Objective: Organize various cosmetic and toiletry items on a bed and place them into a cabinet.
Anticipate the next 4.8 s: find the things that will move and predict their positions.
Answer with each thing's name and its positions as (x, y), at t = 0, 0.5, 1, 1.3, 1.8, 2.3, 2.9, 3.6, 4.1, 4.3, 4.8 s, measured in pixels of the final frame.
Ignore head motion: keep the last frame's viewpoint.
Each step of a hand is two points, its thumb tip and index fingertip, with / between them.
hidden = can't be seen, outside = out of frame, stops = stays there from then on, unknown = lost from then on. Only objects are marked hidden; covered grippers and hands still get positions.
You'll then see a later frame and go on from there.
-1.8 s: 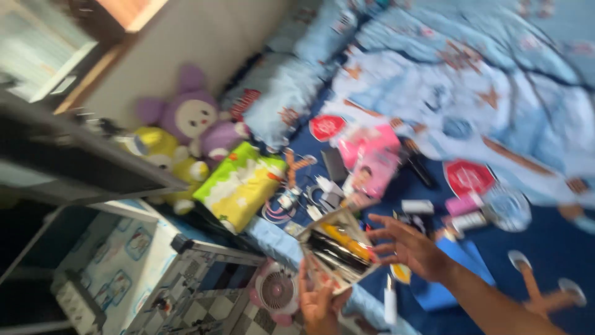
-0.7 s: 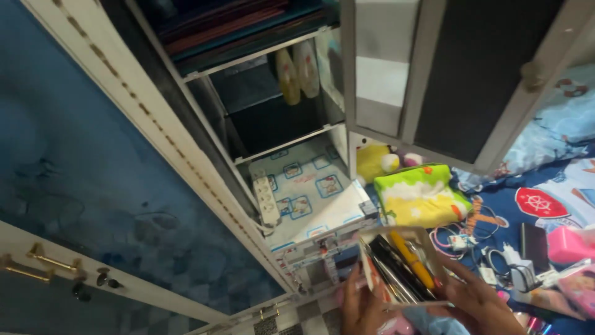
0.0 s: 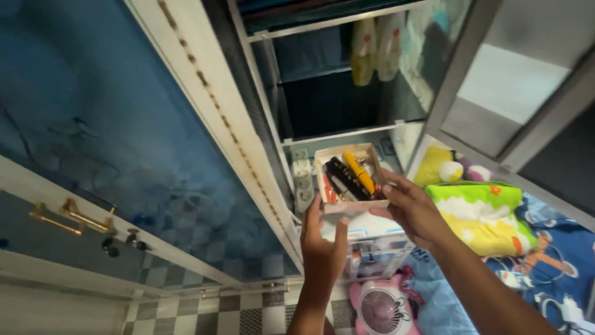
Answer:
small cardboard box of pens: (351, 178) (311, 132) (297, 112) (299, 108) (300, 105) (298, 97) (291, 82) (290, 83) (289, 82) (289, 81) (299, 88)
left hand: (343, 220)/(319, 196) (322, 178)/(297, 151) (329, 166)/(305, 142) (344, 164)/(324, 139) (355, 180)/(340, 158) (340, 193)/(332, 171) (344, 188)/(335, 168) (347, 195)/(338, 174) (346, 197)/(336, 176) (345, 196)/(335, 175) (348, 205)/(340, 182)
right hand: (388, 188)/(379, 172) (349, 142)/(344, 134) (329, 122)/(340, 105) (326, 122)/(336, 98) (314, 142)/(326, 105) (299, 127)/(312, 94) (301, 105)/(308, 86) (297, 102)/(307, 95) (295, 103)/(308, 94) (295, 102)/(308, 92) (316, 123)/(336, 85)

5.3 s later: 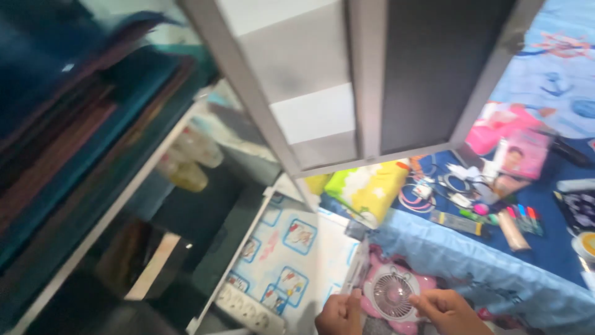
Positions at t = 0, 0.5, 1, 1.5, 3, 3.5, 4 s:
pink Vaseline lotion tube: (507, 186) (507, 186) (507, 186) (507, 186) (527, 190) (567, 202) outside
left hand: (357, 294)/(349, 300) (467, 328)/(451, 296) outside outside (519, 201)/(510, 191) (560, 209)/(557, 205) outside
right hand: (412, 304)/(420, 316) (519, 329)/(521, 303) outside outside unknown

